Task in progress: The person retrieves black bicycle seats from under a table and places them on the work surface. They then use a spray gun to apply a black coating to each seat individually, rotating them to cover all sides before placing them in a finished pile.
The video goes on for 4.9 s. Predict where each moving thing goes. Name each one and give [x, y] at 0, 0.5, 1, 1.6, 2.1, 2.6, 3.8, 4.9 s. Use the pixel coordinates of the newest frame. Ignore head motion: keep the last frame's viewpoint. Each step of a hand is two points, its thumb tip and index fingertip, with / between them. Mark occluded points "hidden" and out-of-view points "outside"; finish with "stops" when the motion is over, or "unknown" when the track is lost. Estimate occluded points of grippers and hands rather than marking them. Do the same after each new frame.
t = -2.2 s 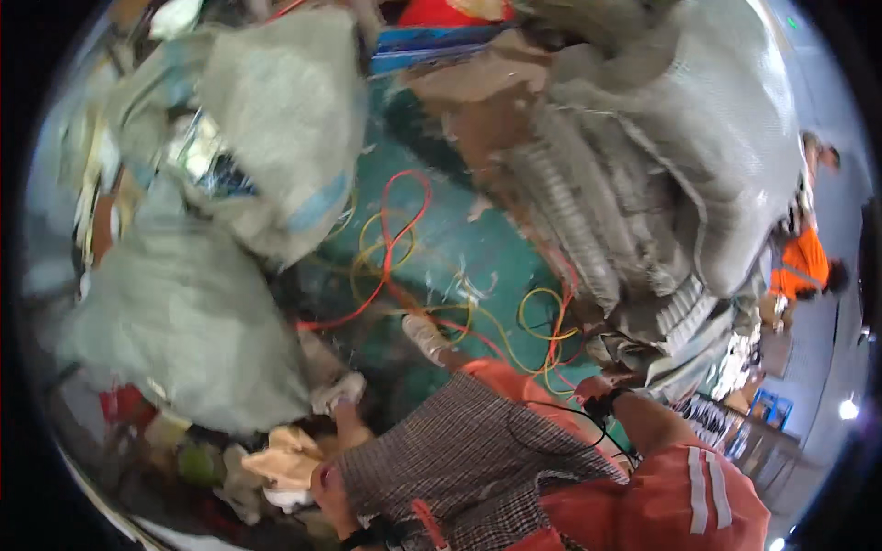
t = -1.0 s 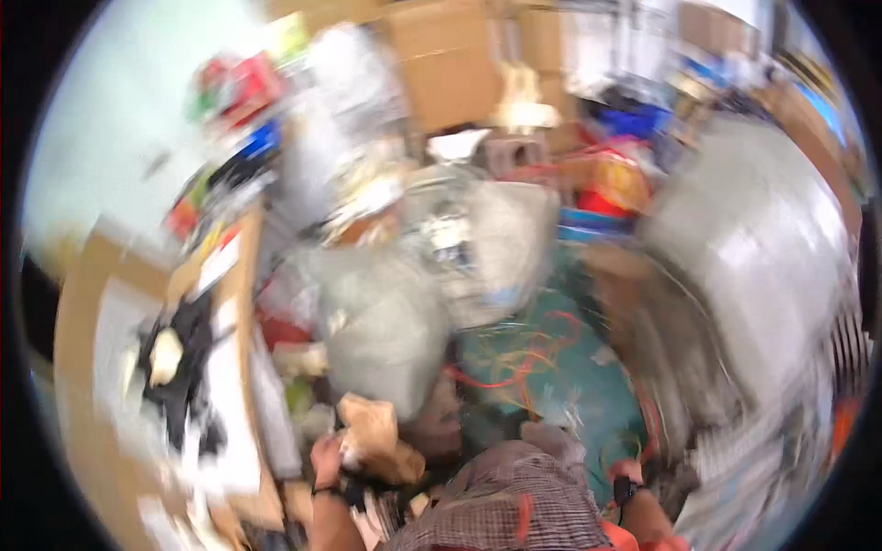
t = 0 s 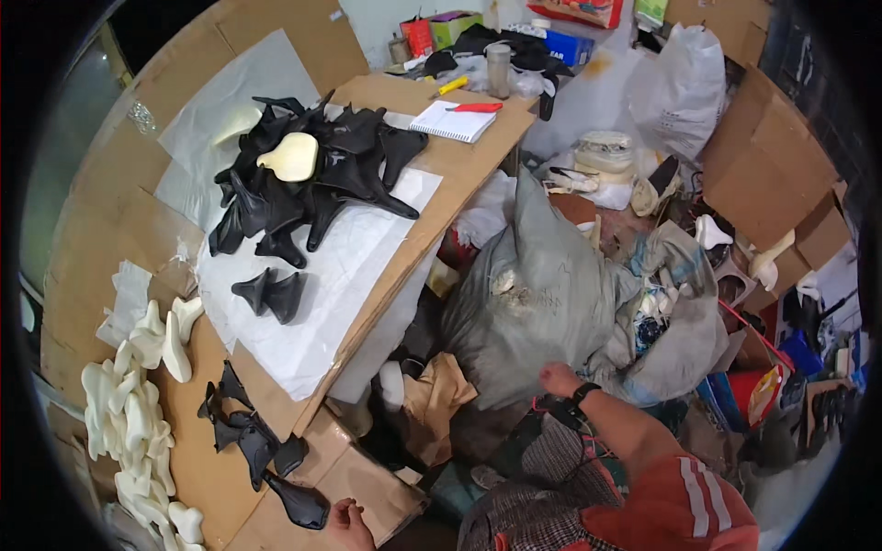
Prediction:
gray-green woven sack: [531, 303] [528, 306] [537, 296] [603, 214] [562, 214] stops
left hand: [353, 508]/[352, 504] [493, 476]/[491, 475] [484, 398]/[492, 408] [571, 271]/[567, 275] [505, 472]/[507, 478] [560, 550]/[561, 545] outside outside
right hand: [536, 381]/[538, 376] [540, 333]/[542, 327] [600, 253]/[611, 258] [682, 145]/[685, 157] [613, 220]/[612, 211] [497, 350]/[491, 348] outside outside

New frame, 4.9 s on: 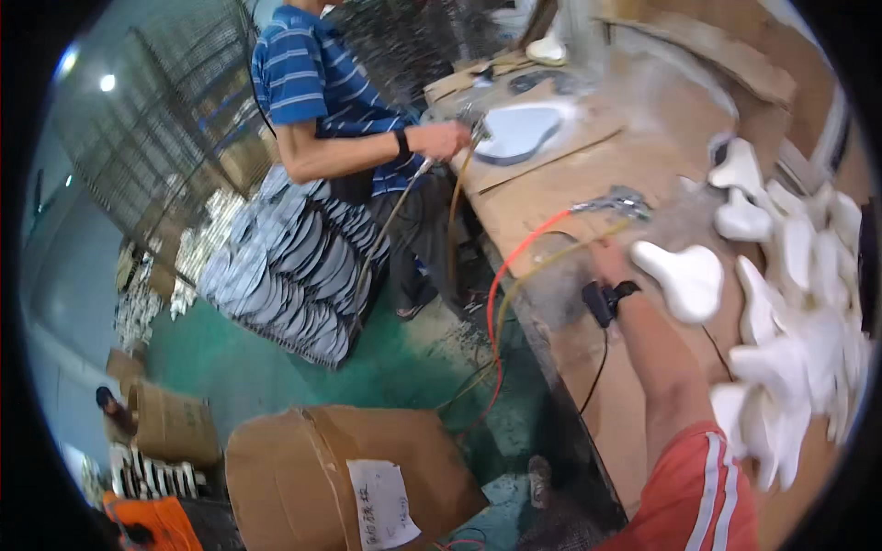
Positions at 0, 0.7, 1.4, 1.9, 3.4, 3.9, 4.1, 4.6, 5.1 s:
open cardboard box with white label: [345, 482] [391, 499] [379, 483] [353, 509] outside outside outside outside outside
metal spray gun with hoses: [617, 204] [677, 235] [634, 531] hidden hidden hidden hidden hidden hidden
right hand: [592, 243]/[594, 242] [661, 240]/[672, 229] [620, 532]/[625, 505] unknown

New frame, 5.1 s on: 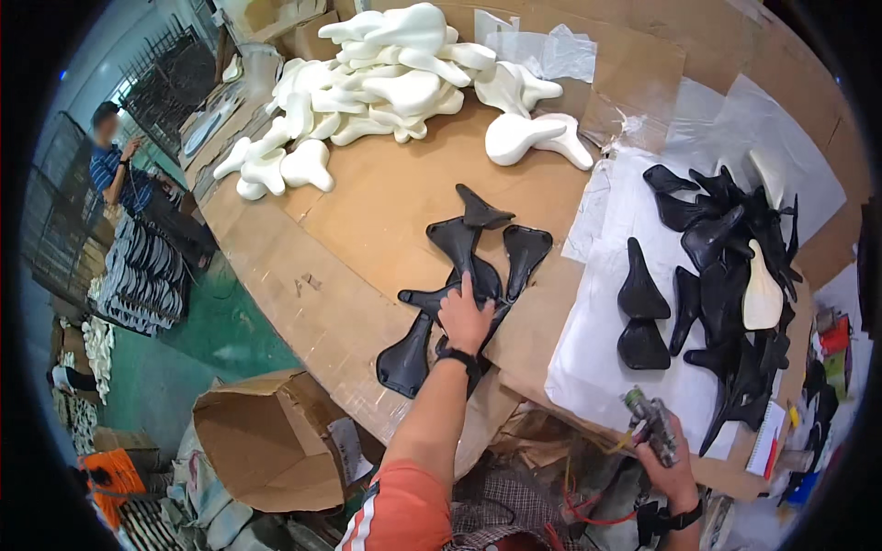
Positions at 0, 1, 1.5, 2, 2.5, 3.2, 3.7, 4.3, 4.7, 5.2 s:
metal spray gun with hoses: [652, 424] [546, 393] [457, 384] [509, 406] [531, 405] [541, 408] [532, 411] [640, 420] [660, 436] [631, 428]
black bicycle seat: [405, 361] [405, 361] [405, 361] [405, 361] [405, 361] [416, 340] [388, 359] [321, 409] hidden hidden
black bicycle seat: [444, 302] [358, 355] [362, 371] [324, 373] [351, 340] [387, 347] [384, 346] [317, 403] [296, 451] [296, 451]
left hand: [488, 305]/[463, 280] [349, 359]/[348, 352] [351, 382]/[352, 372] [314, 385]/[313, 373] [340, 352]/[341, 343] [413, 381]/[405, 363] [376, 364]/[373, 355] [334, 422]/[329, 412] [368, 370]/[373, 369] [430, 343]/[438, 346]
right hand: [642, 446]/[655, 413] [551, 425]/[538, 379] [459, 421]/[455, 376] [506, 437]/[499, 401] [527, 430]/[527, 392] [536, 434]/[538, 394] [530, 437]/[525, 395] [635, 448]/[631, 407] [655, 461]/[656, 422] [623, 459]/[624, 414]

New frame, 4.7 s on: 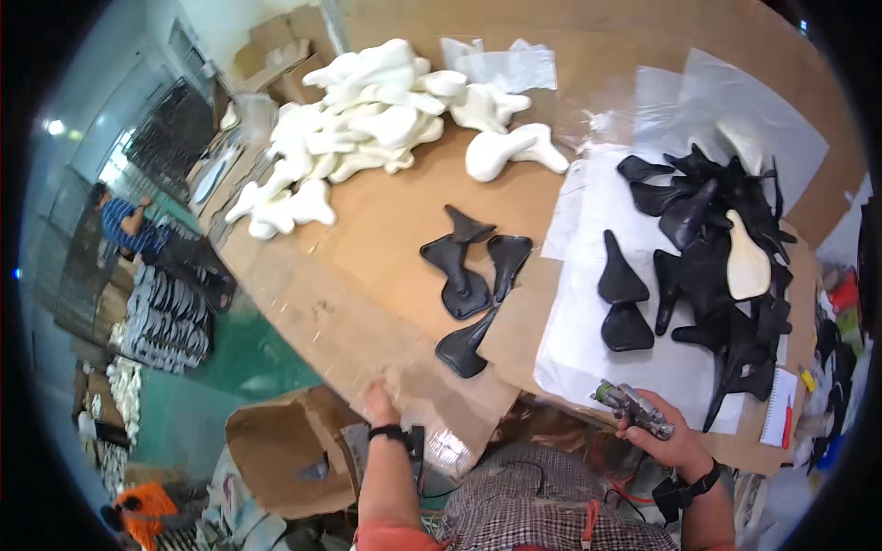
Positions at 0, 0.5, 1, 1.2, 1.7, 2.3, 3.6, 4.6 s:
metal spray gun with hoses: [634, 409] [593, 401] [556, 396] [535, 392] [536, 351] [556, 325] [531, 312] [501, 263]
black bicycle seat: [463, 349] [463, 349] [442, 359] [413, 345] [315, 413] hidden hidden hidden
black bicycle seat: [445, 258] [445, 258] [445, 258] [445, 258] [445, 258] [443, 259] [274, 428] hidden
black bicycle seat: [467, 227] [467, 227] [467, 227] [467, 227] [467, 227] [467, 227] [467, 227] [386, 287]
left hand: [380, 380]/[385, 379] [433, 351]/[441, 353] [428, 384]/[429, 378] [406, 374]/[405, 370] [328, 439]/[327, 434] [424, 270]/[429, 258] [272, 380]/[280, 376] [391, 318]/[388, 316]
right hand: [629, 433]/[630, 397] [587, 429]/[587, 388] [553, 425]/[549, 385] [534, 418]/[528, 386] [533, 371]/[531, 344] [552, 344]/[552, 319] [528, 328]/[527, 308] [490, 281]/[499, 267]

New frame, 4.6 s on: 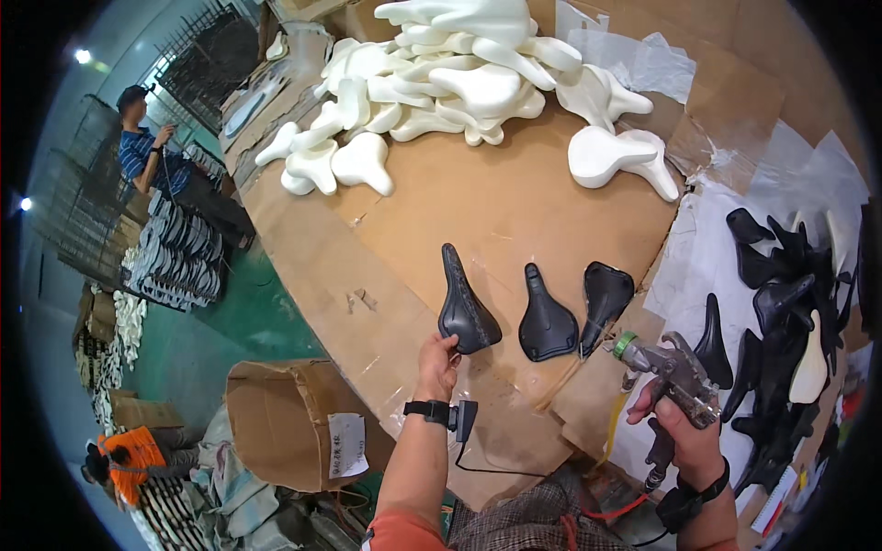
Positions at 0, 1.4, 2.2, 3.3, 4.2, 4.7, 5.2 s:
metal spray gun with hoses: [668, 375] [686, 462] [702, 468] [713, 476] [782, 488] [769, 511] [759, 528]
black bicycle seat: [546, 322] [552, 298] [471, 324] [461, 337] stops
black bicycle seat: [605, 298] [605, 298] [605, 298] [551, 356] [471, 353] stops
black bicycle seat: [712, 347] [712, 347] [712, 347] [712, 347] [693, 345] [528, 294] [444, 251]
black bicycle seat: [702, 413] [702, 413] [702, 413] [702, 413] [702, 413] [702, 413] [696, 385]
left hand: [455, 335]/[451, 331] [543, 315]/[539, 312] [527, 289]/[514, 282] [526, 373]/[523, 363] [666, 354]/[661, 352] [592, 367]/[592, 372] [660, 396]/[659, 400]
right hand: [658, 405]/[655, 368] [676, 487]/[683, 450] [690, 492]/[701, 455] [698, 506]/[713, 460] [774, 506]/[782, 477] [758, 529]/[771, 498] [748, 544]/[760, 517]

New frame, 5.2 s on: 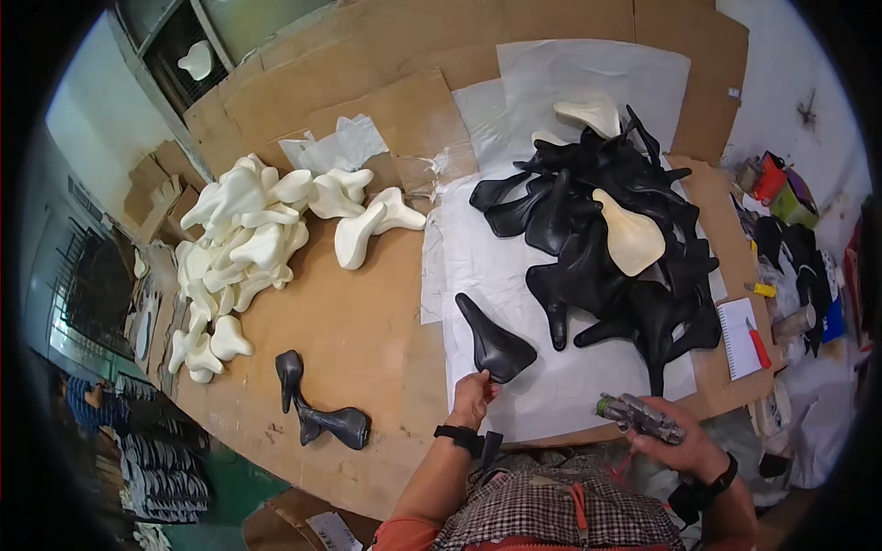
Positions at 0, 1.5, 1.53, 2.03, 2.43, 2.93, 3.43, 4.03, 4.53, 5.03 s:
metal spray gun with hoses: [641, 417] [607, 370] [607, 365] [648, 335] [645, 308] [657, 295] [649, 288] [602, 220] [632, 241] [598, 252]
black bicycle seat: [498, 346] [294, 370] stops
black bicycle seat: [551, 295] [470, 328] [471, 330] [387, 318] [374, 296] [374, 296] [374, 296] [374, 296] hidden hidden
black bicycle seat: hidden [546, 253] [546, 253] [546, 253] [546, 253] [459, 256] [496, 298] [393, 329] stops
black bicycle seat: [493, 193] [493, 193] [493, 193] [493, 193] [493, 193] [493, 193] [493, 193] [493, 193] [491, 189] [456, 216]
left hand: [486, 372]/[488, 375] [449, 343]/[453, 343] [450, 347]/[454, 346] [445, 317]/[443, 314] [530, 282]/[524, 279] [437, 256]/[447, 254] [474, 303]/[481, 300] [184, 117]/[192, 113] [467, 205]/[458, 202] [439, 227]/[443, 230]
right hand: [637, 441]/[635, 406] [605, 405]/[600, 367] [605, 398]/[601, 358] [640, 357]/[637, 332] [641, 328]/[637, 303] [658, 324]/[646, 289] [648, 315]/[640, 280] [605, 234]/[595, 228] [627, 249]/[620, 241] [597, 262]/[589, 250]

